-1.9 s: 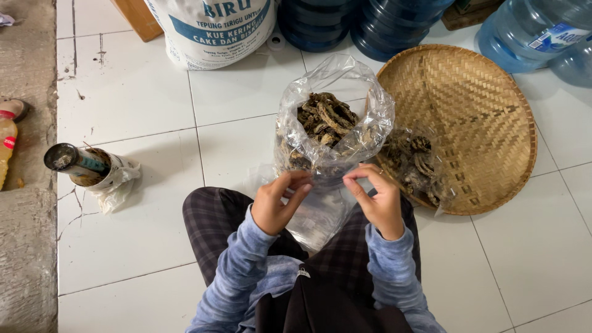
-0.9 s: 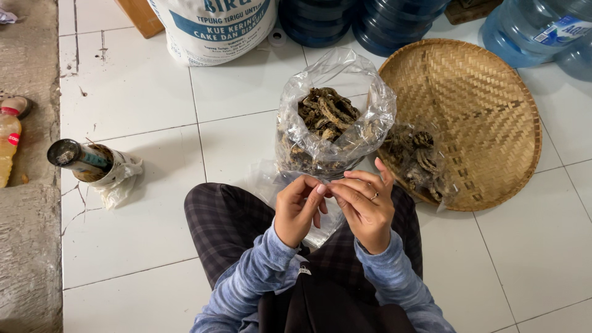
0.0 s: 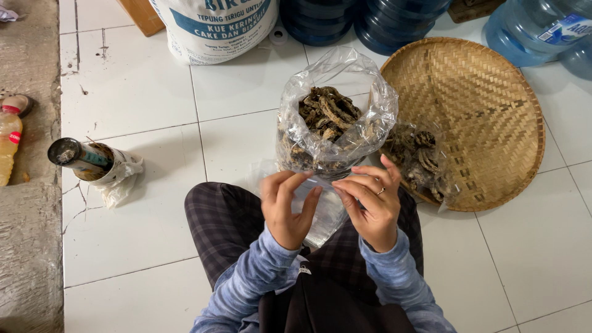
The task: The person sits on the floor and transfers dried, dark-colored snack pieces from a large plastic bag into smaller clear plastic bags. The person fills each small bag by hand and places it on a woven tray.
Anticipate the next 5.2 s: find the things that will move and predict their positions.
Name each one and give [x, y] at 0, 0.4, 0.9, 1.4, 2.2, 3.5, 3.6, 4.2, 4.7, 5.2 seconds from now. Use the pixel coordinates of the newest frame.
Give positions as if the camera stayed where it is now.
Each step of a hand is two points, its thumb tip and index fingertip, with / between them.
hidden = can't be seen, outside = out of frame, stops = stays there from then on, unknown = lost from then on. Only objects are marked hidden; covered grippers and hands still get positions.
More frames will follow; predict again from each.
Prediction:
small clear plastic bag: [324, 202] [327, 202] [325, 200] [327, 206] [325, 206] [270, 197] [282, 187] [318, 202] [276, 188] [263, 176]
left hand: [319, 187]/[309, 178] [323, 189]/[325, 182] [321, 183]/[320, 178] [327, 191]/[323, 191] [323, 191]/[327, 191] [325, 221]/[320, 217] [333, 234]/[331, 228] [309, 214]/[270, 164] [278, 182]/[242, 146] [240, 166]/[225, 149]
right hand: [334, 188]/[335, 183] [335, 181]/[335, 176] [331, 184]/[330, 178] [339, 187]/[342, 181] [333, 193]/[335, 187] [317, 206]/[305, 185] [314, 200]/[298, 177] [293, 198]/[301, 167] [293, 215]/[281, 201] [330, 107]/[325, 99]

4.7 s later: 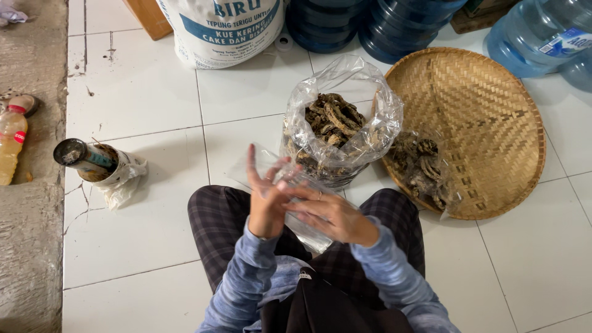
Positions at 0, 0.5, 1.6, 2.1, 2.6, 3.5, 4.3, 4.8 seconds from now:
small clear plastic bag: [282, 190] [269, 177] [274, 172] [270, 171] [271, 169] [269, 168] [273, 170] [267, 168]
long dried snack piece: hidden hidden hidden [342, 116] [343, 86] [316, 155] [266, 176] [262, 172]
curled dried snack piece: hidden hidden hidden hidden hidden hidden [324, 107] [338, 109]
left hand: [285, 183]/[249, 147] [247, 166]/[232, 150] [242, 162]/[255, 161] [242, 163]/[252, 162] [243, 162]/[252, 164] [242, 163]/[259, 165] [243, 166]/[265, 161] [237, 165]/[262, 160]
right hand: [298, 217]/[286, 202] [337, 111]/[332, 102] [340, 158]/[314, 147] [334, 128]/[330, 112] [350, 97]/[346, 95] [330, 160]/[327, 146] [321, 140]/[320, 129] [353, 108]/[353, 99]

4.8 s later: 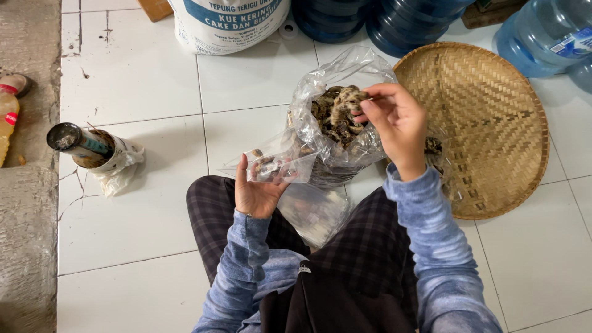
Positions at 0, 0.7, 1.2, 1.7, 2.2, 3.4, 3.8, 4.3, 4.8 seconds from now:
small clear plastic bag: [271, 162] [278, 171] [297, 185] [311, 196] [314, 201] [298, 202] [270, 156] [273, 158] [298, 190]
long dried snack piece: [265, 166] [259, 160] [281, 184] hidden hidden hidden hidden hidden hidden
curled dried snack piece: [350, 104] [327, 167] [326, 177] [311, 191] [305, 201] [280, 196] [264, 169] [268, 169] [298, 194]
dark dried snack piece: hidden hidden hidden hidden hidden hidden hidden [385, 111] [329, 161]
left hand: [242, 158]/[266, 153] [238, 178]/[241, 140] [220, 185]/[234, 139] [273, 178]/[283, 171] [279, 180]/[298, 175] [272, 203]/[281, 180] [249, 182]/[252, 157] [253, 178]/[259, 160] [289, 209]/[294, 178]
right hand: [366, 104]/[366, 94] [347, 184]/[351, 173] [358, 197]/[359, 184] [341, 197]/[337, 186] [335, 221]/[325, 191] [371, 173]/[365, 173] [342, 171]/[345, 153] [397, 110]/[390, 100] [343, 164]/[349, 155]

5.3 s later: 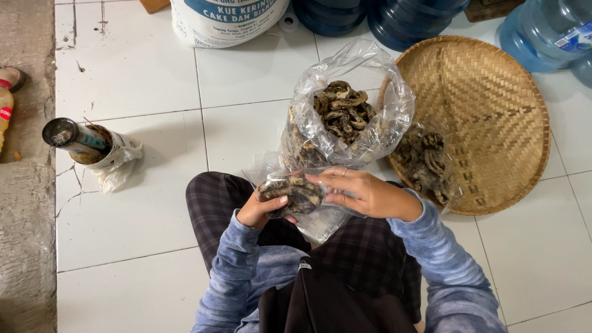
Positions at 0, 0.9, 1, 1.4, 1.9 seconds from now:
small clear plastic bag: [298, 194] [264, 162] [262, 162] [263, 163] [268, 168]
dark dried snack piece: [303, 194] [272, 172] [269, 172] [272, 173] [278, 176]
left hand: [284, 201]/[294, 177] [246, 180]/[259, 162] [243, 181]/[257, 163] [248, 183]/[259, 162] [254, 185]/[263, 167]
right hand: [328, 201]/[309, 178] [342, 145]/[338, 133] [345, 133]/[345, 128] [344, 131]/[339, 113] [343, 140]/[337, 128]

